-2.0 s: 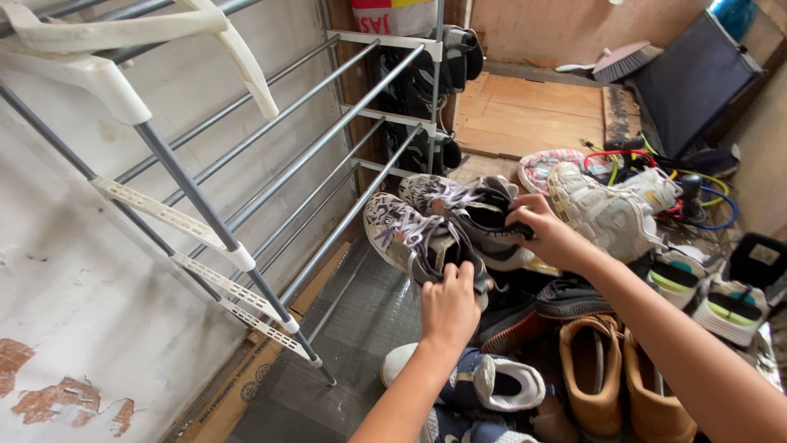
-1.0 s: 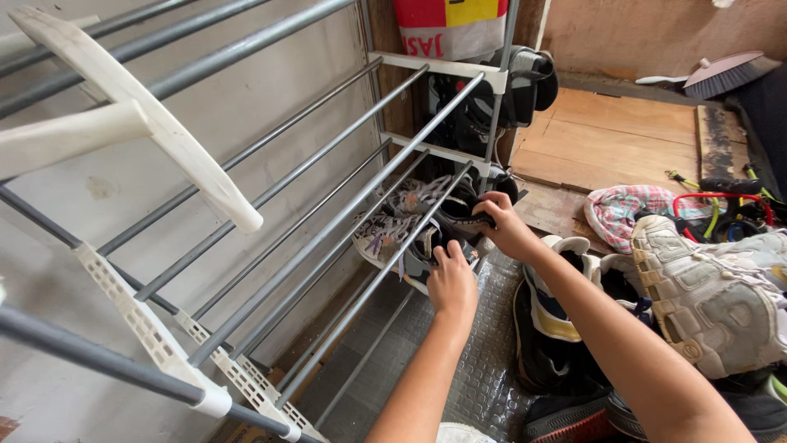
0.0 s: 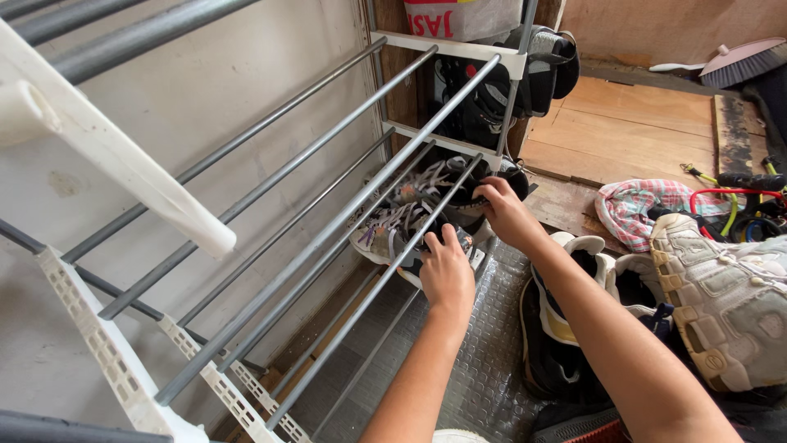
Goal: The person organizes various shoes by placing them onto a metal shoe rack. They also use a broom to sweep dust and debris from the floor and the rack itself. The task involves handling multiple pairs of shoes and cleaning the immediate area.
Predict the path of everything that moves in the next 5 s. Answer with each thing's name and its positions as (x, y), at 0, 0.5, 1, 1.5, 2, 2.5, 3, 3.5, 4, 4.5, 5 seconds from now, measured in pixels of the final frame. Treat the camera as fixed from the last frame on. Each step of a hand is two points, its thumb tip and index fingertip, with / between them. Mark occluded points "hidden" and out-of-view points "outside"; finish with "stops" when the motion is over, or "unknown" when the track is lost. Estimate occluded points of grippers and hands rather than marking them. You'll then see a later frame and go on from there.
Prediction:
navy and grey Nike sneaker: outside outside outside outside outside outside outside outside (498, 343) (385, 285) (386, 290)
left hand: (450, 254)/(442, 232) (453, 251)/(441, 223) (450, 244)/(432, 215) (454, 274)/(413, 247) (442, 291)/(416, 263) (515, 344)/(518, 325) outside/(508, 417) outside outside outside outside
right hand: (479, 207)/(473, 191) (474, 211)/(469, 194) (478, 200)/(470, 180) (483, 250)/(493, 221) (497, 263)/(499, 239) (592, 359)/(575, 349) outside outside outside (401, 368)/(405, 360) (367, 373)/(377, 324)

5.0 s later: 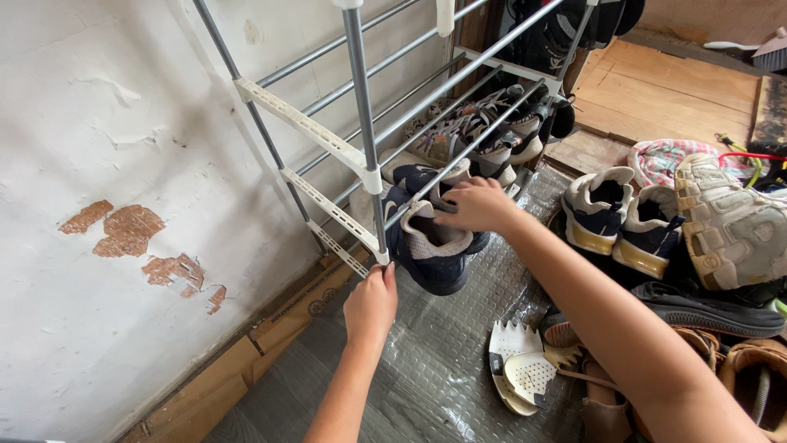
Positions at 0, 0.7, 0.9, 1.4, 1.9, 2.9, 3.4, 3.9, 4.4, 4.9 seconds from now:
navy and grey Nike sneaker: (443, 191) (437, 184) (430, 177) (435, 175) (437, 175) (445, 186) (440, 180) stops
navy and grey Nike sneaker: (424, 240) (398, 221) (389, 214) (398, 208) (396, 202) (406, 219) stops
white sneaker with navy heel and yellow sole: (596, 209) (596, 209) (596, 209) (596, 209) (596, 209) (596, 209) (596, 209) (596, 209) (604, 221) (600, 230)
white sneaker with navy heel and yellow sole: (649, 230) (649, 230) (649, 230) (649, 230) (649, 230) (649, 230) (649, 230) (649, 230) (668, 231) (678, 252)
left hand: (390, 267)/(385, 276) (449, 239)/(436, 233) (433, 230)/(421, 225) (441, 225)/(429, 219) (442, 225)/(421, 206) (457, 239)/(426, 216) (546, 255)/(559, 217) (580, 242)/(583, 218) (547, 258)/(548, 237) (561, 249)/(560, 233)
right hand: (436, 223)/(445, 194) (466, 207)/(476, 185) (457, 200)/(469, 179) (459, 197)/(470, 175) (460, 199)/(470, 173) (471, 218)/(477, 171) (657, 247)/(666, 222) (669, 251)/(684, 222) (613, 234)/(652, 224) (652, 243)/(692, 240)

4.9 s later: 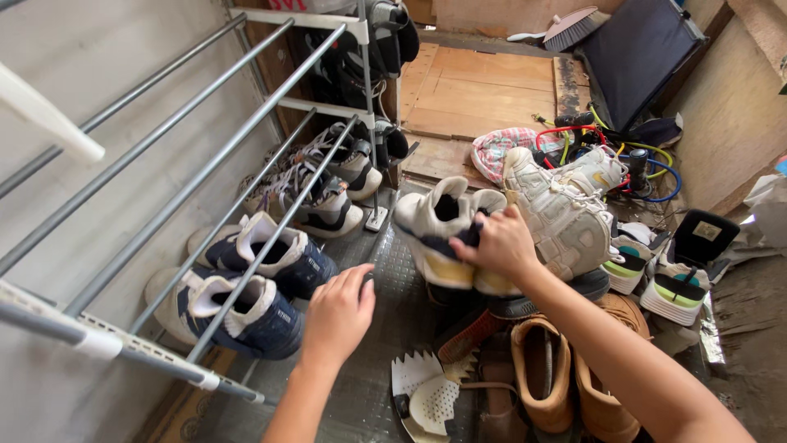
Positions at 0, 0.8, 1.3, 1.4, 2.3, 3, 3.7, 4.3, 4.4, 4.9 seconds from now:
white sneaker with navy heel and yellow sole: (433, 231) (405, 314) (410, 286) (396, 254) (380, 208) (291, 161) (254, 155) (250, 156) (250, 157) (260, 150)
white sneaker with navy heel and yellow sole: (489, 234) (434, 267) (461, 239) (468, 212) (441, 166) (338, 103) (304, 98) (301, 104) stops
left hand: (369, 289)/(367, 272) (441, 352)/(429, 348) (462, 325)/(441, 311) (467, 308)/(445, 290) (465, 251)/(444, 231) (345, 174)/(325, 152) (289, 143)/(274, 126) (293, 143)/(278, 125) (296, 142)/(278, 122) (299, 149)/(265, 138)
right hand: (452, 246)/(482, 230) (444, 321)/(448, 283) (483, 293)/(506, 251) (500, 275)/(531, 230) (474, 228)/(497, 188) (358, 138)/(373, 93) (311, 125)/(318, 83) (308, 121)/(308, 84) (309, 122)/(306, 81) (316, 122)/(308, 83)

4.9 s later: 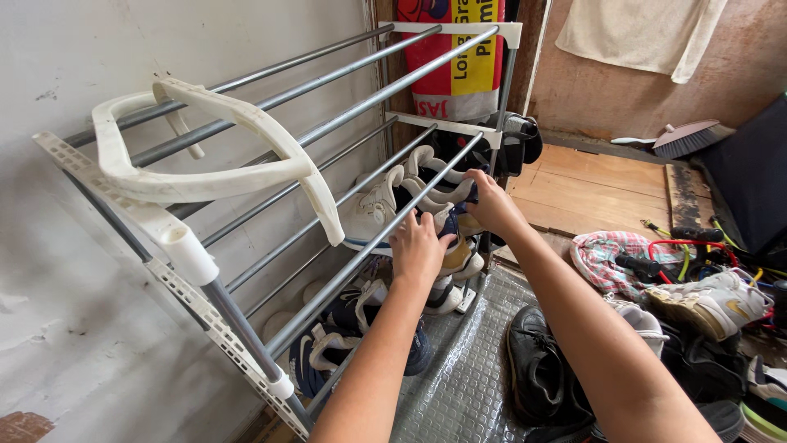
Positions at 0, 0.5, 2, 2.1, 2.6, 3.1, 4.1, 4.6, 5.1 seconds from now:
white sneaker with navy heel and yellow sole: (391, 215) (434, 274) stops
white sneaker with navy heel and yellow sole: (437, 181) (467, 226) stops
left hand: (454, 236)/(424, 220) (443, 273)/(431, 252) unknown
right hand: (467, 210)/(468, 174) (499, 242)/(495, 223) unknown

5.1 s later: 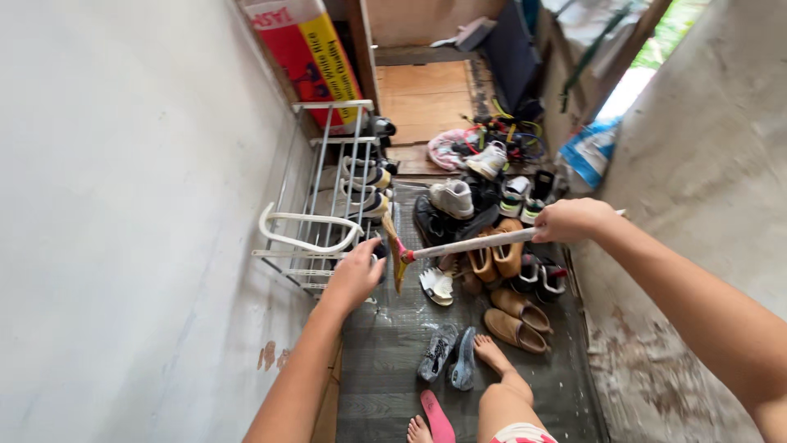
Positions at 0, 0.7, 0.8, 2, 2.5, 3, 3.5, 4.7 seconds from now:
long-handled straw broom: (473, 244) (373, 209) (376, 204) (429, 148) (382, 153) (417, 113) (431, 115) (464, 95)
left hand: (382, 260)/(376, 238) (328, 249)/(313, 241) (331, 247)/(316, 239) (339, 222)/(324, 214) (340, 229)/(323, 222) (349, 217)/(333, 211) (353, 207)/(338, 200) (350, 204)/(336, 196)
right hand: (534, 242)/(537, 231) (410, 180)/(409, 175) (413, 180)/(420, 178) (489, 94)/(486, 94) (416, 107)/(417, 106) (464, 81)/(473, 85) (481, 89)/(491, 99) (512, 69)/(517, 70)

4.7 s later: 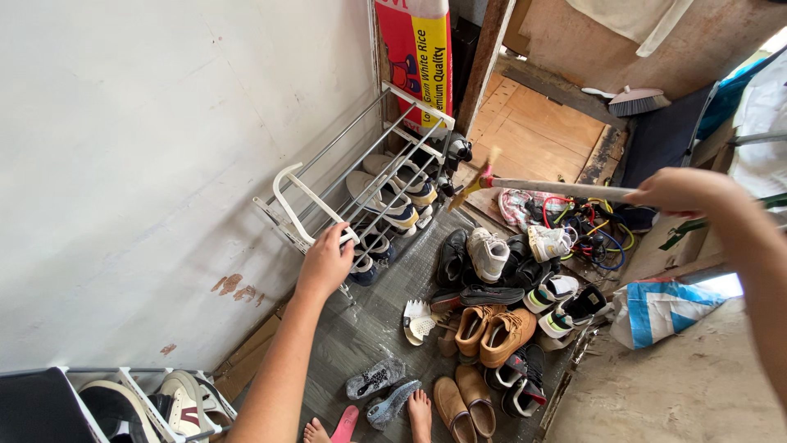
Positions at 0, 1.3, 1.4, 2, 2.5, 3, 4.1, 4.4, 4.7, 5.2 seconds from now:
long-handled straw broom: (559, 188) (512, 138) (539, 112) (558, 115) (556, 39) (521, 81) (372, 206) (368, 178) (350, 251) (340, 291)
left hand: (350, 242)/(344, 224) (315, 243)/(306, 227) (321, 243)/(312, 228) (310, 237)/(303, 224) (304, 232)/(297, 219) (293, 246)/(286, 236) (247, 297)/(239, 287) (270, 295)/(263, 285) (257, 308)/(252, 298) (270, 354)/(266, 347)
right hand: (630, 202)/(637, 204) (597, 113)/(596, 93) (613, 103)/(618, 90) (654, 105)/(673, 70) (638, 34)/(662, 14) (614, 70)/(634, 48) (456, 191)/(473, 197) (473, 174)/(487, 183) (457, 238)/(460, 224) (371, 296)/(371, 286)

